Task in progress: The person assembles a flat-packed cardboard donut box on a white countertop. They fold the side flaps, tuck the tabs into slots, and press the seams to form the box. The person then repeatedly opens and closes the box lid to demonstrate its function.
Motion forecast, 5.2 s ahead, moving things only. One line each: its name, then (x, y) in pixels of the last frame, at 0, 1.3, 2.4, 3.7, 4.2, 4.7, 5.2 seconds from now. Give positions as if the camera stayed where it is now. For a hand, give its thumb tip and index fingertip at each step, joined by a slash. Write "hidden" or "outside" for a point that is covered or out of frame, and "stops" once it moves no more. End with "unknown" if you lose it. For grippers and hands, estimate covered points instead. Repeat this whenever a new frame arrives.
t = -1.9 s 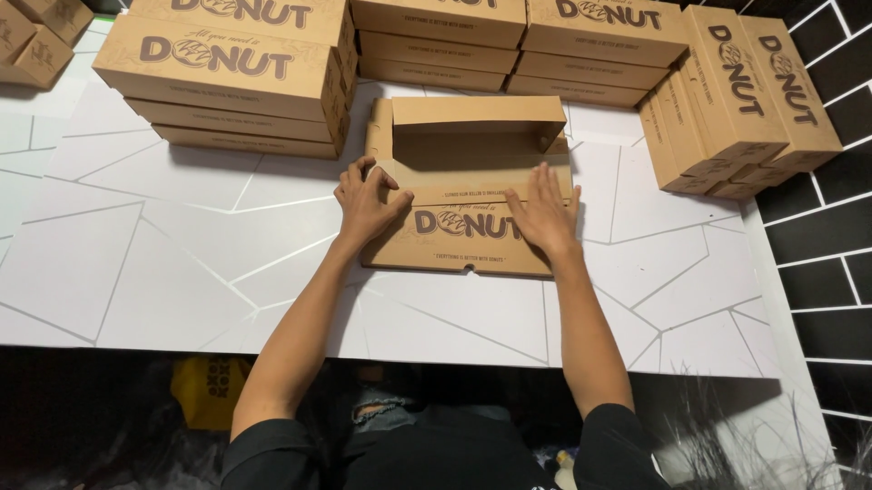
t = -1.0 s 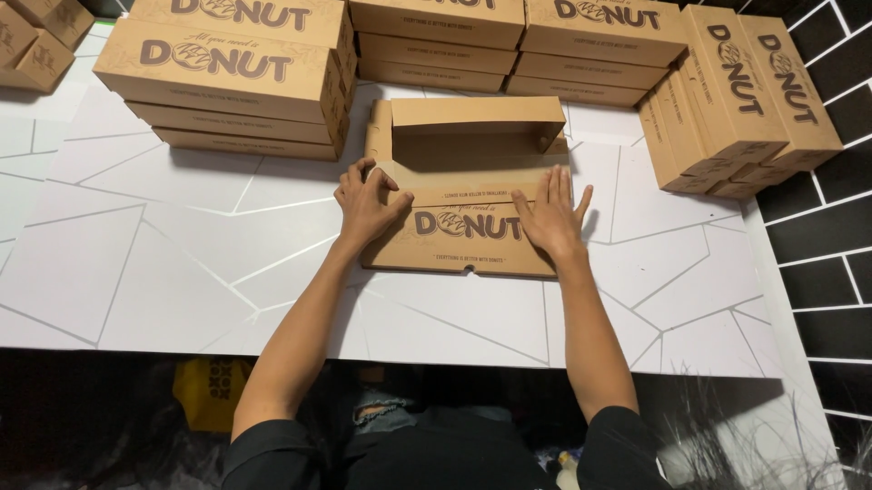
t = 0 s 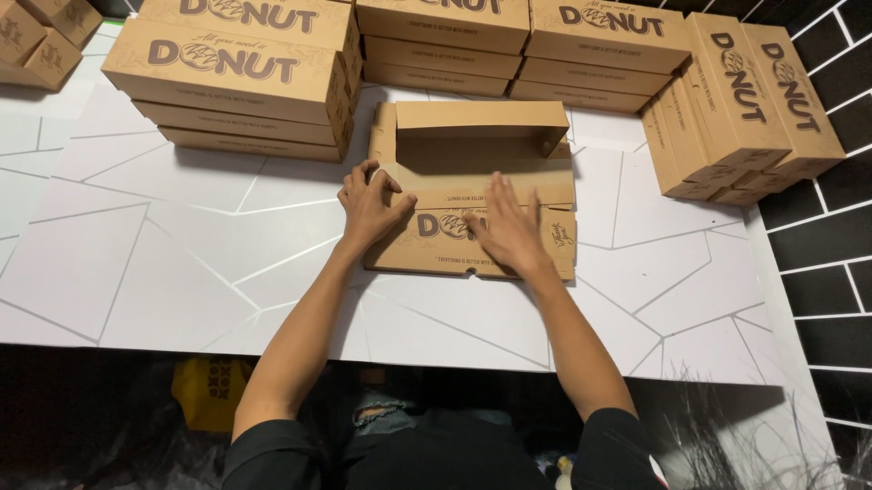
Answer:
right hand: (462, 210)/(485, 183) (494, 194)/(513, 177) (456, 211)/(476, 186) (482, 203)/(503, 182) (421, 232)/(441, 195) (513, 192)/(539, 178) (435, 222)/(447, 194)

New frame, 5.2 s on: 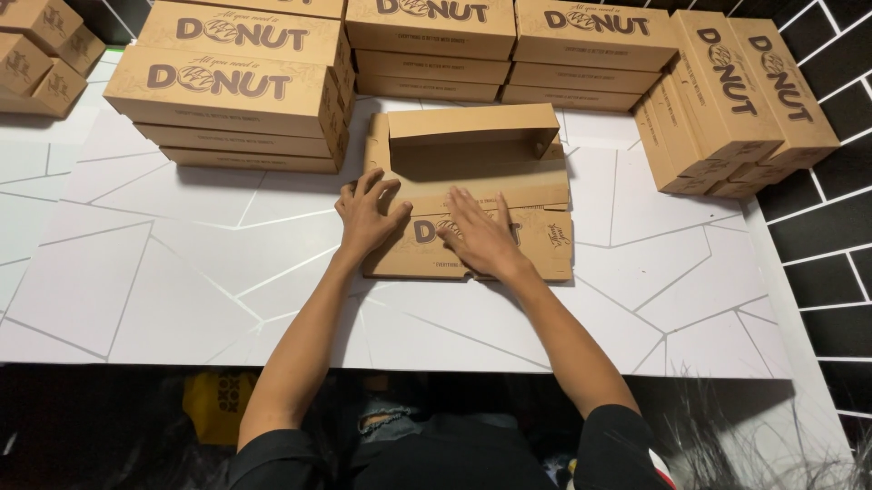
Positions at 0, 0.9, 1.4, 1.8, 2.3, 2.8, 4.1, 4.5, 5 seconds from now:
right hand: (433, 227)/(445, 199) (453, 215)/(468, 188) (437, 220)/(459, 192) (493, 191)/(515, 174) (422, 234)/(432, 201) (485, 194)/(511, 176) (456, 210)/(471, 184) (458, 204)/(480, 182) (483, 198)/(507, 177)

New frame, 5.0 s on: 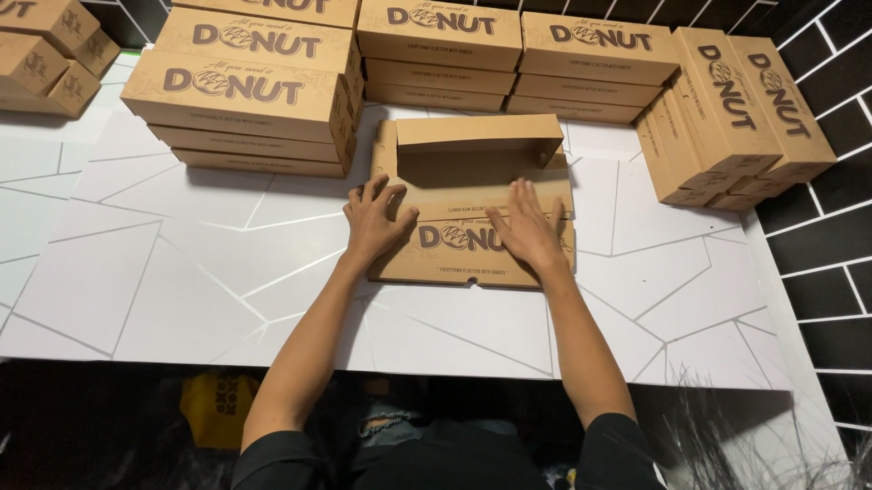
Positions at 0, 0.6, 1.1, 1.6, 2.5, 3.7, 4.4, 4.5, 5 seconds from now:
right hand: (487, 207)/(511, 187) (429, 236)/(442, 204) (458, 219)/(485, 193) (496, 204)/(527, 187) (480, 213)/(512, 190) (437, 237)/(455, 206) (421, 252)/(438, 212) (425, 249)/(437, 212) (496, 208)/(527, 192)

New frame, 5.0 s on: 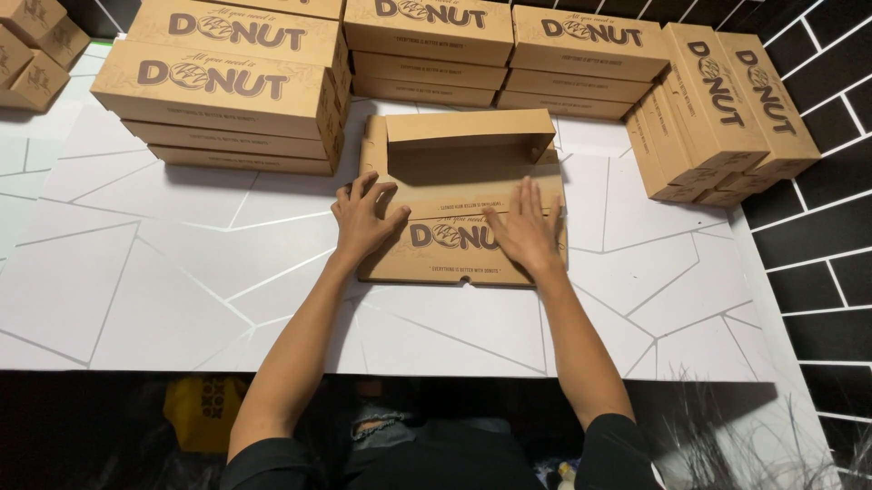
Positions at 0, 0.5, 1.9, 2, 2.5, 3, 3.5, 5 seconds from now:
right hand: (483, 204)/(514, 187) (480, 202)/(504, 184) (430, 228)/(445, 199) (460, 209)/(480, 188) (447, 220)/(472, 193) (495, 196)/(521, 180) (410, 239)/(430, 204) (460, 209)/(487, 188)

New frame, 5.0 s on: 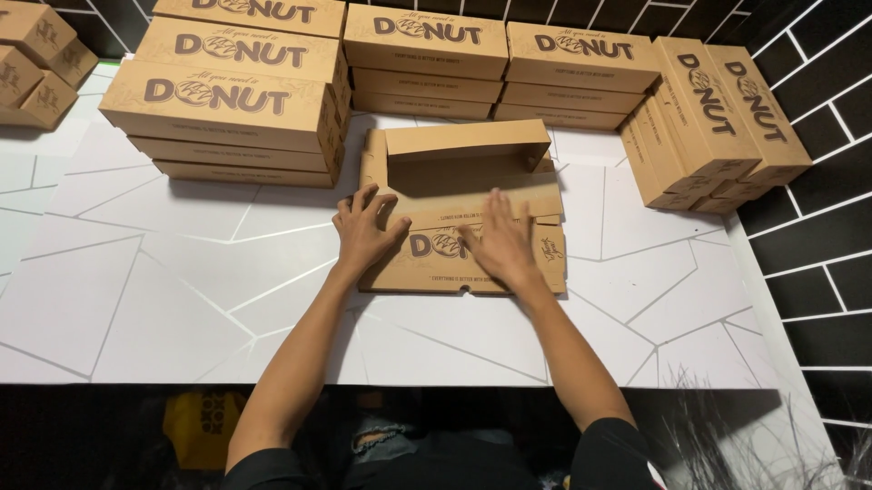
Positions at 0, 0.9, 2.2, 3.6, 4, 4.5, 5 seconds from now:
right hand: (458, 220)/(484, 200) (419, 244)/(439, 215) (503, 201)/(531, 189) (425, 238)/(439, 209) (492, 204)/(518, 191) (446, 224)/(463, 201) (455, 220)/(479, 199)

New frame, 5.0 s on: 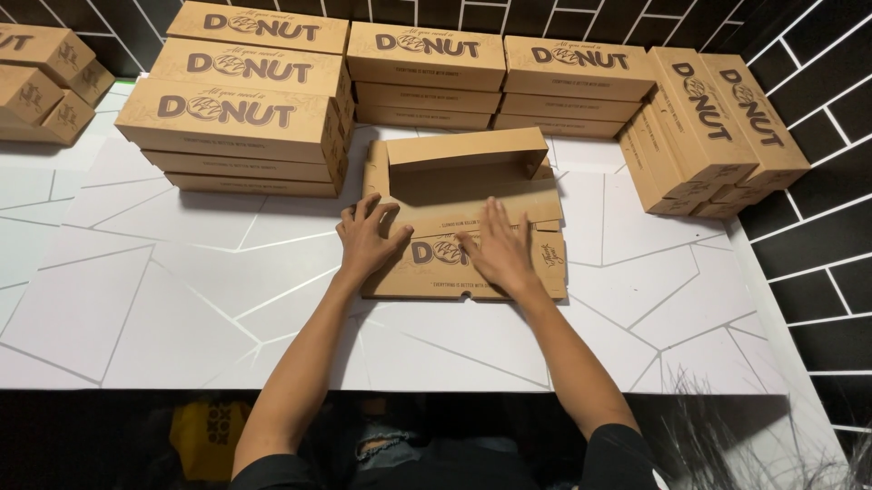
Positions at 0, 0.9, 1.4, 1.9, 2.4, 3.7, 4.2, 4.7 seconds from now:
right hand: (456, 228)/(480, 208) (470, 227)/(494, 207) (470, 224)/(492, 205) (419, 252)/(438, 222) (510, 207)/(536, 197) (408, 267)/(425, 228) (487, 213)/(511, 199) (484, 215)/(504, 199)

